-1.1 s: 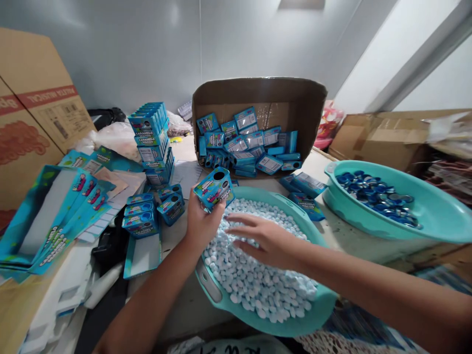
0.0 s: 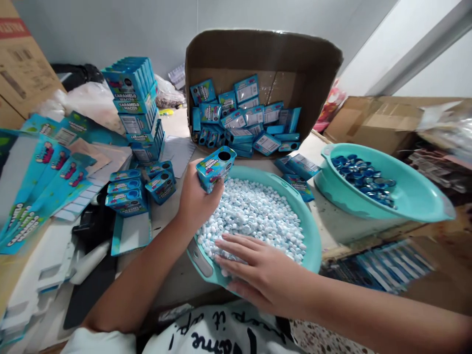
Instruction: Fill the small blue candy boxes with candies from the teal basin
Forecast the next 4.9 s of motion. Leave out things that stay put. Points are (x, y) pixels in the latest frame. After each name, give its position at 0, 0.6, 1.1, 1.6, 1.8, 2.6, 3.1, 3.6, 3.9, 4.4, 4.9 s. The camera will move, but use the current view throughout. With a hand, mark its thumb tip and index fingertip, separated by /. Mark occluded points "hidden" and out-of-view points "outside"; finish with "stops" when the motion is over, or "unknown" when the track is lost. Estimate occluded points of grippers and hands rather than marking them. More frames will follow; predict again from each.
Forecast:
small blue candy box: (216, 167) (221, 168) (237, 175) (240, 176) (235, 171) (231, 172) (240, 183) (242, 186) stops
handful of white and blue candies: hidden hidden hidden hidden hidden (272, 179) (281, 153) (279, 161) (282, 160) (274, 166) hidden
left hand: (233, 175)/(222, 162) (234, 176)/(225, 162) (242, 184)/(242, 166) (240, 188)/(245, 170) (241, 184)/(240, 166) (239, 181)/(237, 166) (245, 190)/(248, 174) (248, 191)/(250, 177) stops
right hand: (243, 279)/(227, 260) (250, 208)/(242, 200) (250, 188)/(244, 189) (257, 179)/(244, 186) (256, 177)/(232, 192) (287, 155)/(282, 158) (302, 127)/(297, 133) (302, 131)/(296, 141) (306, 128)/(297, 140) (301, 130)/(291, 143) (283, 138)/(272, 144)

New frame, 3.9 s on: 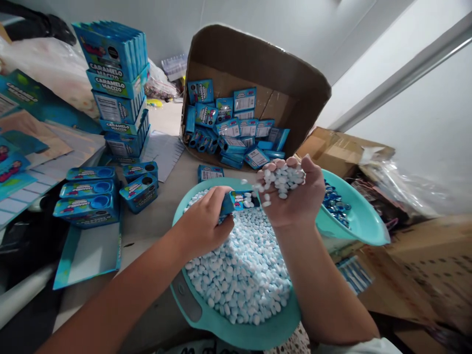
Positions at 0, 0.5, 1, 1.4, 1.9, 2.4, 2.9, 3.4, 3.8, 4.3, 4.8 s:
small blue candy box: (239, 202) (238, 203) (236, 203) (229, 195) (227, 190) (225, 181) (227, 186) (227, 191) (233, 202) (233, 204) (233, 206)
handful of white and blue candies: hidden hidden hidden hidden hidden hidden hidden (254, 207) (281, 200) (277, 184) (278, 185)
left hand: (242, 208)/(246, 191) (242, 209)/(247, 193) (242, 209)/(246, 192) (242, 203)/(241, 185) (240, 198)/(235, 181) (235, 195)/(231, 179) (236, 196)/(231, 180) (239, 198)/(235, 181) (241, 209)/(245, 193) (242, 212)/(247, 195) (242, 212)/(247, 196)
right hand: (314, 151)/(302, 162) (312, 154)/(300, 165) (297, 161)/(284, 165) (255, 183)/(248, 183) (275, 164)/(258, 169) (242, 200)/(232, 204) (246, 194)/(232, 205) (275, 186)/(271, 190) (300, 183)/(299, 179) (300, 165)/(298, 168) (303, 164)/(294, 176)

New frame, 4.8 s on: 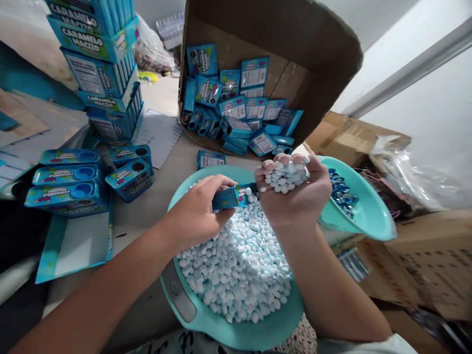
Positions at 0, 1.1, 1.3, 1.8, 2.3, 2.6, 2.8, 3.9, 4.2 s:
small blue candy box: (233, 198) (228, 185) (224, 182) (229, 186) (224, 177) (225, 170) (196, 164) (123, 178) (123, 183)
left hand: (242, 204)/(250, 186) (241, 192)/(242, 174) (240, 190)/(239, 173) (241, 192)/(242, 177) (240, 187)/(235, 173) (239, 182)/(231, 168) (211, 179)/(202, 155) (147, 184)/(137, 181) (144, 184)/(137, 162)
right hand: (319, 150)/(306, 165) (276, 167)/(259, 164) (268, 174)/(258, 179) (273, 173)/(271, 187) (259, 177)/(250, 174) (310, 158)/(258, 154) (351, 152)/(283, 146) (286, 192)/(285, 185) (286, 189)/(285, 186)

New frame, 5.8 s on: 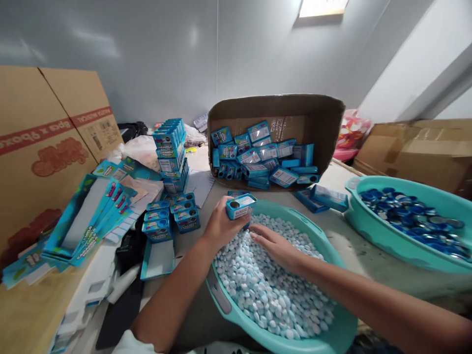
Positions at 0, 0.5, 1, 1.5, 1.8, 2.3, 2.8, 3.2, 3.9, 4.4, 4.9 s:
small blue candy box: (240, 206) (250, 211) (247, 210) (245, 212) (252, 219) (249, 225) (248, 225) (248, 225) (250, 222) (244, 217) (241, 220)
handful of white and blue candies: hidden hidden hidden (272, 226) (278, 195) (272, 198) (268, 195) (265, 197) hidden hidden hidden
left hand: (261, 212)/(250, 201) (263, 219)/(257, 205) (260, 217)/(254, 202) (260, 216)/(252, 208) (266, 225)/(259, 213) (268, 230)/(264, 216) (267, 229)/(264, 215) (265, 230)/(264, 215) (267, 226)/(262, 215) (263, 221)/(255, 210) (264, 222)/(259, 211)

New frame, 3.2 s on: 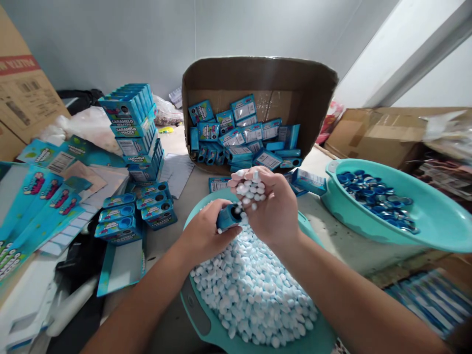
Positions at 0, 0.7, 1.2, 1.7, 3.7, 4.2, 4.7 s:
small blue candy box: (229, 216) (232, 213) (226, 208) (223, 212) (224, 199) (234, 213) (232, 217)
handful of white and blue candies: hidden hidden hidden hidden hidden (272, 187) (256, 186)
left hand: (249, 223)/(247, 206) (251, 220)/(246, 206) (247, 213)/(237, 201) (247, 215)/(242, 201) (238, 207)/(231, 193) (248, 220)/(247, 207) (249, 222)/(250, 203)
right hand: (269, 168)/(264, 176) (271, 168)/(264, 169) (256, 196)/(252, 205) (242, 200)/(240, 206) unknown

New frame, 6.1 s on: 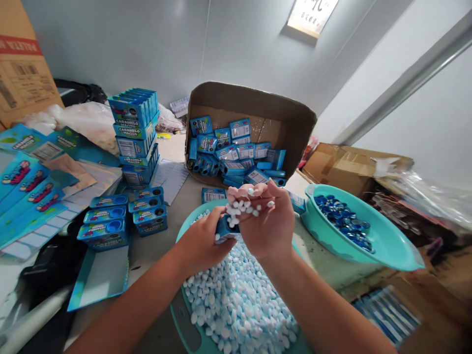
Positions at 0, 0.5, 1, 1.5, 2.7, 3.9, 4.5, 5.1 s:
small blue candy box: (228, 225) (229, 226) (229, 222) (228, 221) (218, 224) (221, 209) (225, 216) (217, 219)
left hand: (242, 234)/(243, 211) (243, 234)/(243, 214) (245, 230)/(238, 209) (245, 228)/(237, 214) (241, 228)/(234, 219) (238, 215)/(225, 205) (241, 223)/(234, 210) (241, 223)/(235, 211)
right hand: (278, 174)/(273, 193) (271, 175)/(262, 198) (253, 203)/(248, 204) (259, 212)/(254, 221) (236, 210)/(233, 215) (243, 242)/(240, 233) (258, 199)/(248, 197) (248, 210)/(234, 211)

